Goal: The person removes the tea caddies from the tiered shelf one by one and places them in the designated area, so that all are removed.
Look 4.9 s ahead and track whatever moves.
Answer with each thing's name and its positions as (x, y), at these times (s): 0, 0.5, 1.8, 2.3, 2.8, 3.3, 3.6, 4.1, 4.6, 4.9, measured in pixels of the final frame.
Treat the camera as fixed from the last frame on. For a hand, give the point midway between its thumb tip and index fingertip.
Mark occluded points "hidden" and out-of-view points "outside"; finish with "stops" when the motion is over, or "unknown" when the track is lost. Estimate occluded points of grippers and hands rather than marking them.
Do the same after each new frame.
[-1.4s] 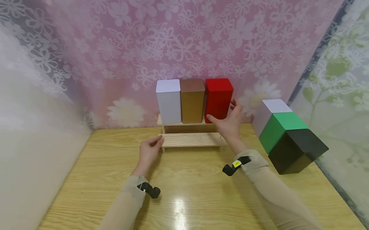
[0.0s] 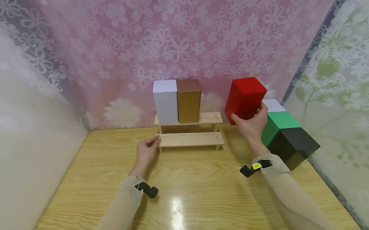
red tea caddy: (245, 100) (242, 118) (241, 118) (235, 117) stops
right hand: (248, 106) (245, 124) (243, 125) (246, 125) (218, 119) (196, 110) (194, 108) (192, 107) (196, 106) (197, 105)

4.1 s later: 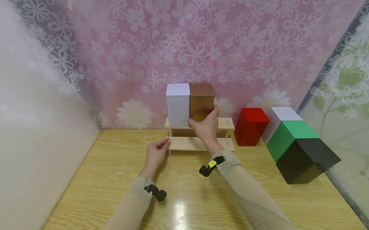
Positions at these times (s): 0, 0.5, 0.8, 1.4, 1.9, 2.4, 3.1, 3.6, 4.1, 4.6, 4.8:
golden-brown tea caddy: (202, 103) (207, 103) (207, 103) (222, 104) (247, 107) (259, 119) (264, 146) (262, 147) (262, 144) stops
right hand: (204, 111) (209, 111) (209, 110) (224, 110) (248, 113) (261, 126) (268, 153) (267, 153) (266, 150) (265, 147) (265, 146)

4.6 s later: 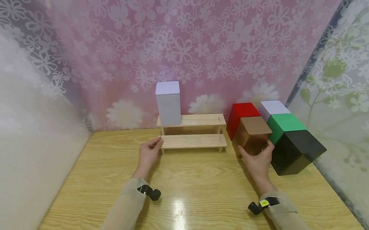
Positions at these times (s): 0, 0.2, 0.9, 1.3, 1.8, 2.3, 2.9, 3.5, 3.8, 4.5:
white tea caddy: (168, 103) (168, 103) (168, 103) (168, 103) (168, 103) (168, 103) (168, 103) (171, 101) (177, 101) (205, 104)
right hand: (255, 141) (256, 141) (255, 126) (222, 119) (195, 114) (188, 108) (178, 104) (175, 102) (181, 102) (213, 102)

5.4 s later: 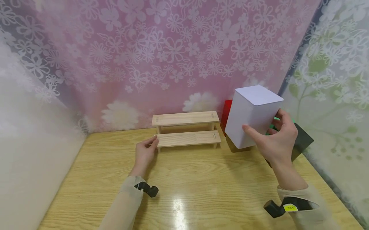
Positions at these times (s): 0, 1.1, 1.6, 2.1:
white tea caddy: (253, 116) (262, 145) (256, 149) (254, 147)
right hand: (259, 116) (268, 149) (262, 153) (260, 152)

